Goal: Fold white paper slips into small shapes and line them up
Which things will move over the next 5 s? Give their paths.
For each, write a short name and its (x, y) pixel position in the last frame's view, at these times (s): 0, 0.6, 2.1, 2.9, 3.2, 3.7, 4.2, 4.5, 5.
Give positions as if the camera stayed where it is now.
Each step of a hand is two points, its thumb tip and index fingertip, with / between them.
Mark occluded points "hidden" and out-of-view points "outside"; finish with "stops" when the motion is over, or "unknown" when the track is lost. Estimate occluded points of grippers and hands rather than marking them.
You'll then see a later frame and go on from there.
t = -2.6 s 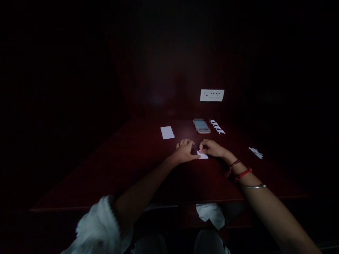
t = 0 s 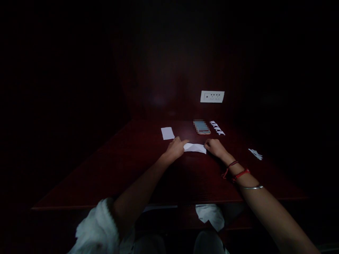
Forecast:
left hand: (182, 147)/(189, 140) (190, 153)/(190, 145) (190, 150)/(191, 142) (192, 150)/(193, 144) (190, 149)/(193, 144) stops
right hand: (206, 146)/(205, 146) (200, 153)/(198, 146) (198, 146)/(197, 138) (197, 146)/(195, 140) (197, 147)/(195, 145) (196, 149)/(195, 148) stops

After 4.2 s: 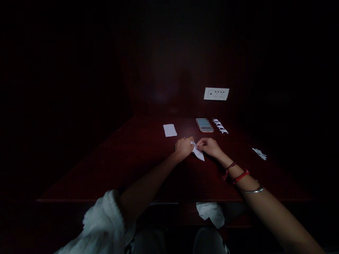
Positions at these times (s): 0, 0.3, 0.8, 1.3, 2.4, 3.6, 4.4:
right hand: (199, 148)/(197, 146) (199, 148)/(197, 146) (197, 147)/(197, 144) (197, 149)/(196, 145) (198, 148)/(195, 143) (199, 143)/(197, 144) (199, 143)/(200, 140)

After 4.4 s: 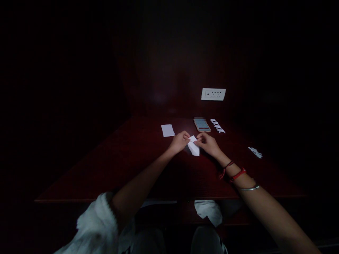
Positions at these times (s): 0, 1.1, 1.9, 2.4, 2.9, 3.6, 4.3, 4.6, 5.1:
left hand: (190, 140)/(190, 139) (193, 143)/(192, 141) (194, 145)/(194, 145) (191, 141)/(191, 142) (189, 144)/(190, 146) (192, 143)/(192, 144) (188, 143)/(188, 144) (190, 142)/(187, 144) (184, 144)/(182, 142)
right hand: (196, 142)/(197, 139) (197, 142)/(196, 143) (198, 141)/(196, 143) (197, 143)/(197, 144) (197, 143)/(196, 143) (196, 145)/(194, 144) (199, 142)/(198, 143) (198, 144)/(197, 145) (195, 151)/(194, 143)

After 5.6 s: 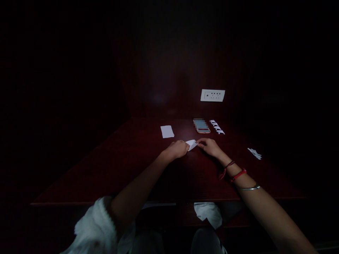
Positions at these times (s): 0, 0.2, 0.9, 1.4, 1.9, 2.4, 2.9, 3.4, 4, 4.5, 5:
right hand: (198, 145)/(197, 143) (199, 140)/(199, 137) (198, 146)/(197, 137) (197, 147)/(195, 139) (197, 142)/(197, 144) (198, 141)/(199, 143) (198, 142)/(197, 146) (198, 143)/(197, 146) (198, 144)/(196, 144) stops

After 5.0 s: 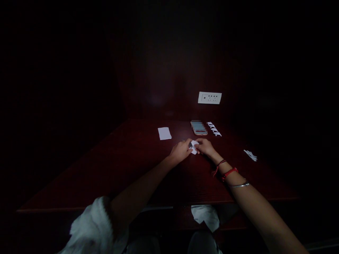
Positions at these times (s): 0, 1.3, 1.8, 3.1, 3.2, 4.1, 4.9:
left hand: (192, 150)/(192, 142) (192, 148)/(189, 150) (189, 147)/(189, 147) (191, 144)/(191, 145) (190, 144)/(190, 145) (189, 144)/(189, 144) (187, 144)/(187, 145)

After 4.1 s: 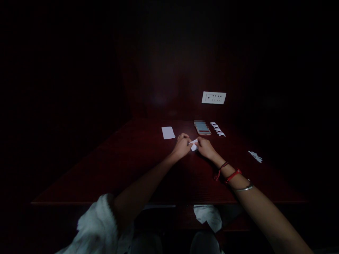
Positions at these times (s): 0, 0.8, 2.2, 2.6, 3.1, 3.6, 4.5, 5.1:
left hand: (192, 143)/(192, 144) (190, 144)/(190, 145) (191, 146)/(192, 142) (191, 151)/(195, 151) (185, 150)/(196, 151) (187, 151)/(197, 149) stops
right hand: (197, 143)/(196, 144) (197, 145)/(196, 144) (199, 145)/(198, 145) (199, 153)/(196, 148) (200, 150)/(197, 150) (201, 146)/(199, 147) (200, 147)/(200, 147) (201, 149)/(197, 150)

